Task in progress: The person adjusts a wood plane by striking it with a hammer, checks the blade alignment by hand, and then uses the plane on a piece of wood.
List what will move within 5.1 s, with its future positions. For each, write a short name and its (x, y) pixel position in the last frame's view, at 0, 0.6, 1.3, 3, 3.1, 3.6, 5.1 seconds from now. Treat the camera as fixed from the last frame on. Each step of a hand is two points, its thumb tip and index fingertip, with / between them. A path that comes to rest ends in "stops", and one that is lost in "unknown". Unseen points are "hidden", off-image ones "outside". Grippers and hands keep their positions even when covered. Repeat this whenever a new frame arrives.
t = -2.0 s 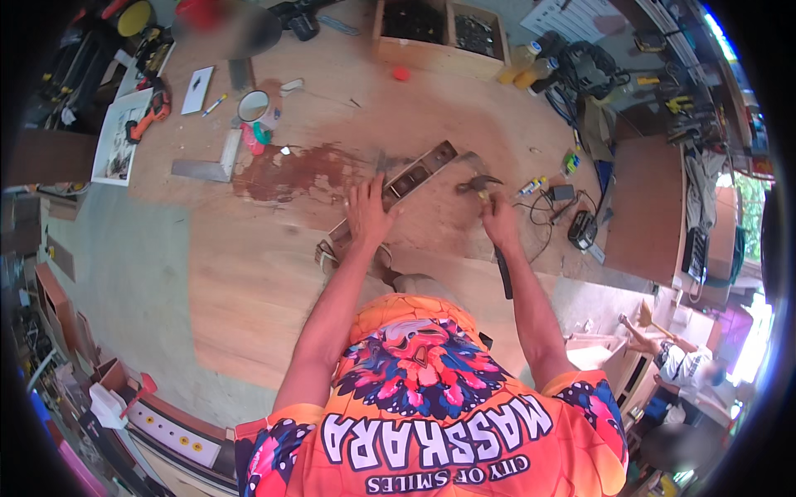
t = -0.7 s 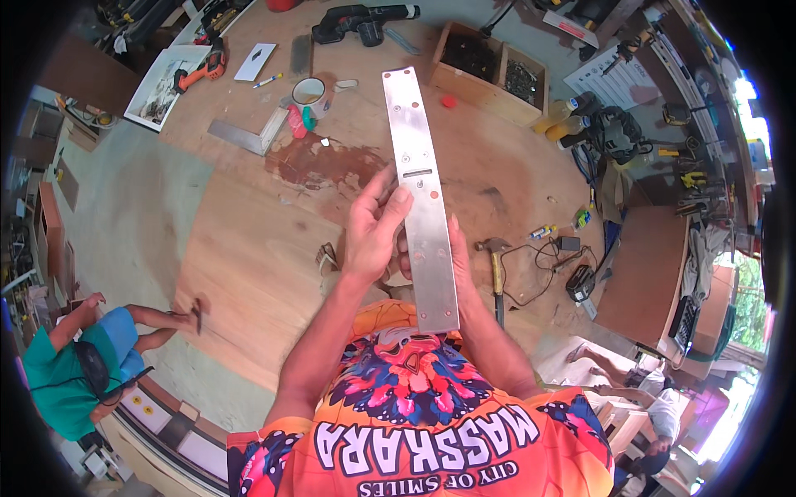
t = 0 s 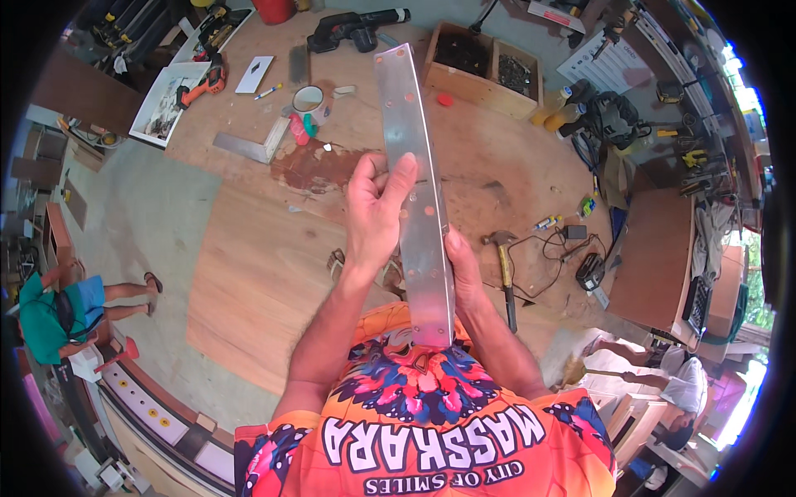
long metal and wood hand plane: (419, 199) (426, 183) (407, 190) (411, 203) (430, 198) (564, 356) (644, 428)
claw hammer with black grip: (506, 272) (506, 272) (506, 273) (469, 234) (479, 222) (525, 302) hidden
left hand: (412, 164)/(410, 167) (409, 190)/(423, 168) (398, 200)/(428, 191) (414, 194)/(422, 203) (425, 195)/(431, 205) (558, 345)/(555, 344) (654, 424)/(641, 424)
right hand: (448, 231)/(413, 214) (425, 226)/(422, 214) (501, 266)/(515, 263) (470, 222)/(482, 215) (467, 207)/(482, 197) (548, 366)/(561, 361) (629, 429)/(634, 429)

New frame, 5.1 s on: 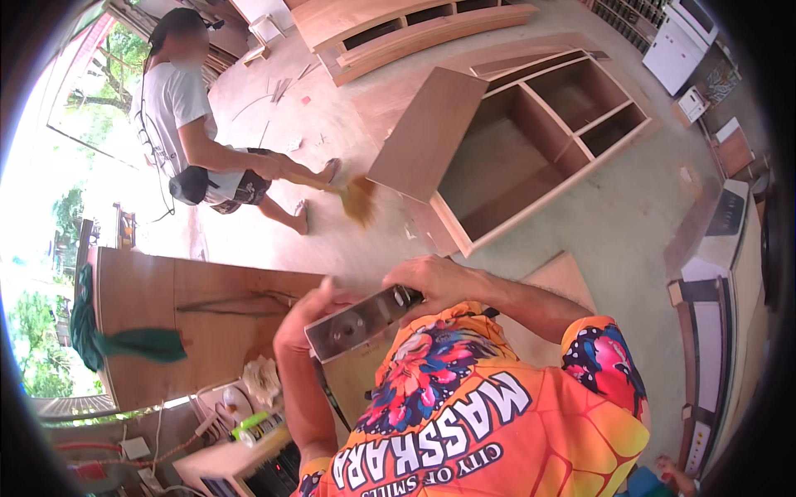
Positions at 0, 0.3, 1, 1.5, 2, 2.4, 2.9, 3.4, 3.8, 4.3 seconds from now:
long metal and wood hand plane: (367, 318) (394, 141) (376, 192) (330, 202) (318, 166) (327, 124) (330, 172) (406, 203) (422, 213) (426, 214)
left hand: (323, 278)/(366, 301) (282, 166)/(314, 177) (370, 146)/(374, 148) (371, 152)/(377, 154) (369, 132)/(371, 129) (365, 114)/(364, 113) (395, 153)/(415, 149) (416, 161)/(439, 150) (415, 162)/(439, 151) unknown
right hand: (409, 324)/(389, 286) (397, 174)/(407, 151) (369, 176)/(381, 191) (327, 188)/(334, 195) (322, 165)/(325, 163) (331, 119)/(337, 125) (333, 169)/(336, 174) (415, 204)/(413, 212) (429, 216)/(426, 217) (433, 214)/(429, 217)

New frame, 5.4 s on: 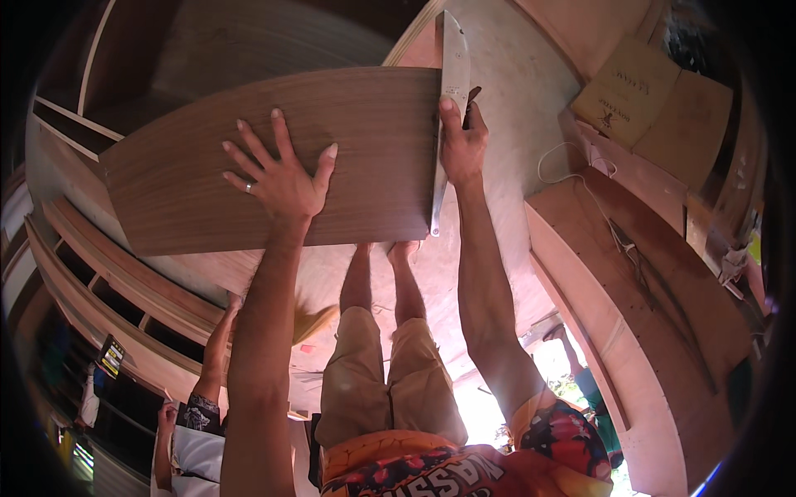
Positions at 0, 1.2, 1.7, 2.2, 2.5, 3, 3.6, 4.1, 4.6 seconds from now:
long metal and wood hand plane: (450, 114) (448, 164) (440, 201) (442, 229) (492, 275) (626, 385) (746, 217) hidden hidden
left hand: (333, 149)/(276, 113) (335, 147)/(280, 111) (332, 146)/(276, 112) (329, 144)/(277, 110) (316, 144)/(262, 114) (525, 340)/(517, 313) (675, 126)/(636, 149) unknown
right hand: (443, 99)/(445, 106) (441, 160)/(443, 163) (437, 198)/(439, 185) (449, 218)/(442, 218) (531, 251)/(485, 246) (648, 370)/(624, 384) (742, 258)/(745, 189) unknown

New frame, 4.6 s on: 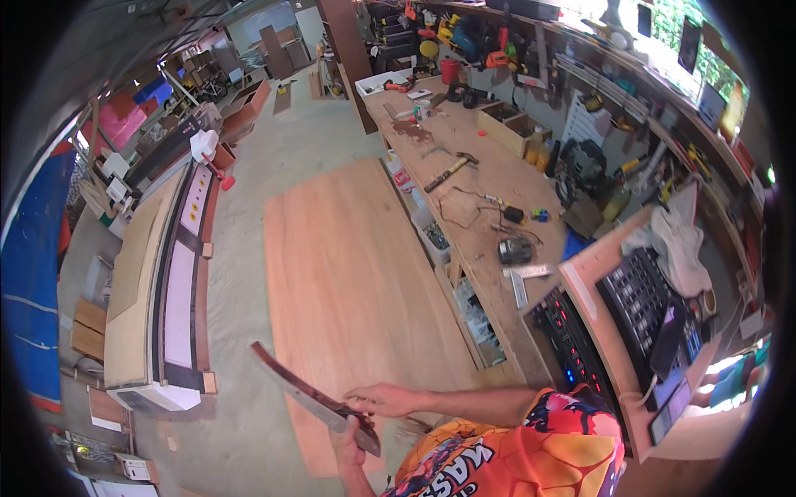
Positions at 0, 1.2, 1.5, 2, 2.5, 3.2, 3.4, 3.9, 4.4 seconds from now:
long metal and wood hand plane: (317, 404) (404, 158) (421, 145) (432, 128) (440, 86) (444, 90) (447, 97) (448, 113) (446, 117)
claw hammer with black grip: (449, 171) (449, 171) (449, 171) (449, 171) (437, 173) (421, 99) (427, 108) (424, 118) (423, 115)
left hand: (351, 418)/(348, 408) (404, 164)/(406, 172) (422, 153)/(417, 157) (434, 130)/(432, 135) (430, 86)/(443, 94) (442, 86)/(454, 97) (445, 93)/(456, 106) (449, 110)/(453, 122) (450, 116)/(453, 124)
right hand: (353, 405)/(345, 402) (398, 178)/(404, 181) (439, 188)/(448, 194) (454, 193)/(467, 190) (437, 177)/(441, 185) (421, 108)/(424, 113) (427, 118)/(427, 124) (423, 128)/(422, 135) (424, 127)/(424, 135)

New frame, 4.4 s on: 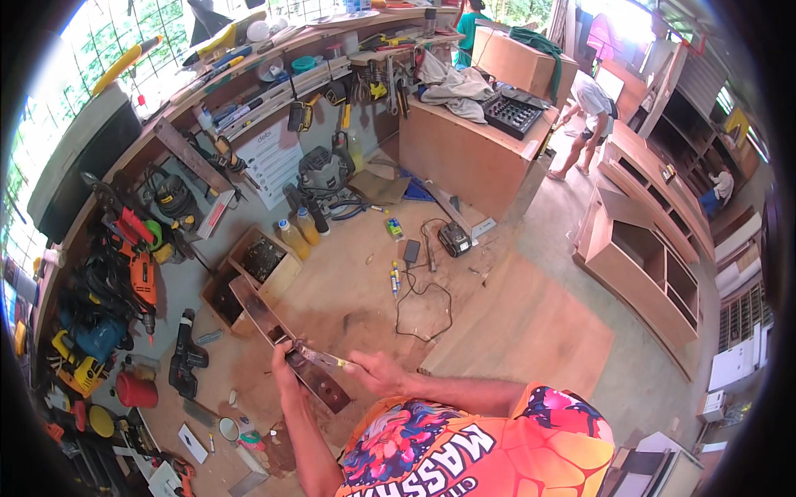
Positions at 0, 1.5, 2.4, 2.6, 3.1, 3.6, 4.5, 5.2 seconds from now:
long metal and wood hand plane: (286, 348) (228, 317) (220, 320) (211, 320) (238, 339) (262, 352) (244, 324) (231, 330)
claw hammer with black grip: (343, 364) (360, 408) (358, 394) (354, 363) (382, 339) (294, 400) stops
left hand: (287, 340)/(300, 336) (231, 320)/(246, 306) (237, 332)/(247, 315) (245, 344)/(249, 319) (253, 346)/(243, 331) (255, 344)/(266, 344) (297, 351)/(229, 339) (293, 394)/(230, 352)
right hand: (347, 367)/(357, 367) (374, 387)/(374, 383) (380, 387)/(389, 382) (377, 359)/(382, 359) (394, 334)/(395, 322) (300, 379)/(303, 356) (322, 333)/(304, 370) (314, 373)/(291, 352)

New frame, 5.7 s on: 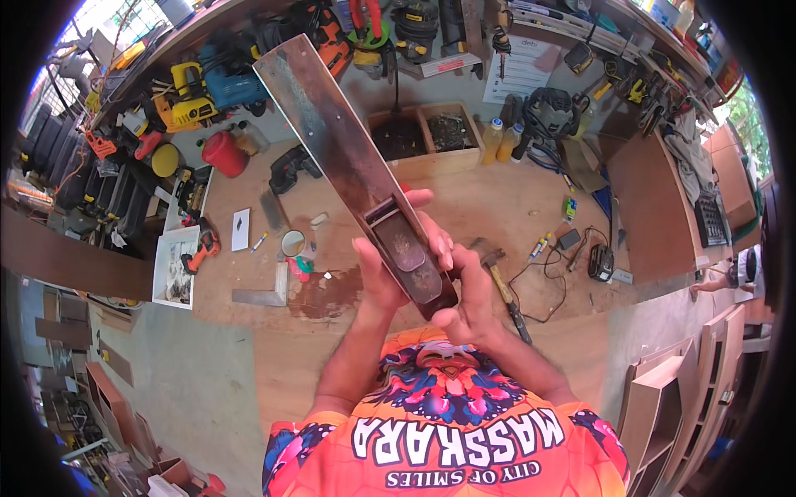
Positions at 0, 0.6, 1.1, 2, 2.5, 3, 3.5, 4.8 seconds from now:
long metal and wood hand plane: (367, 189) (364, 182) (385, 217) (350, 220) (315, 218) (324, 202) (405, 255) (584, 356)
claw hammer with black grip: (505, 293) (505, 293) (494, 268) (487, 273) (440, 287) (486, 257) (504, 273) hidden
left hand: (338, 244)/(424, 185) (346, 257)/(437, 200) (393, 226)/(415, 217) (384, 217)/(385, 215) (381, 213)/(369, 203) (377, 203)/(367, 194) (424, 251)/(423, 257) (605, 360)/(582, 357)
right hand: (423, 316)/(446, 253) (421, 309)/(438, 258) (474, 253)/(485, 243) (487, 275)/(488, 276) (438, 299)/(445, 276) (475, 267)/(473, 259) (498, 275)/(503, 258) (574, 369)/(597, 362)

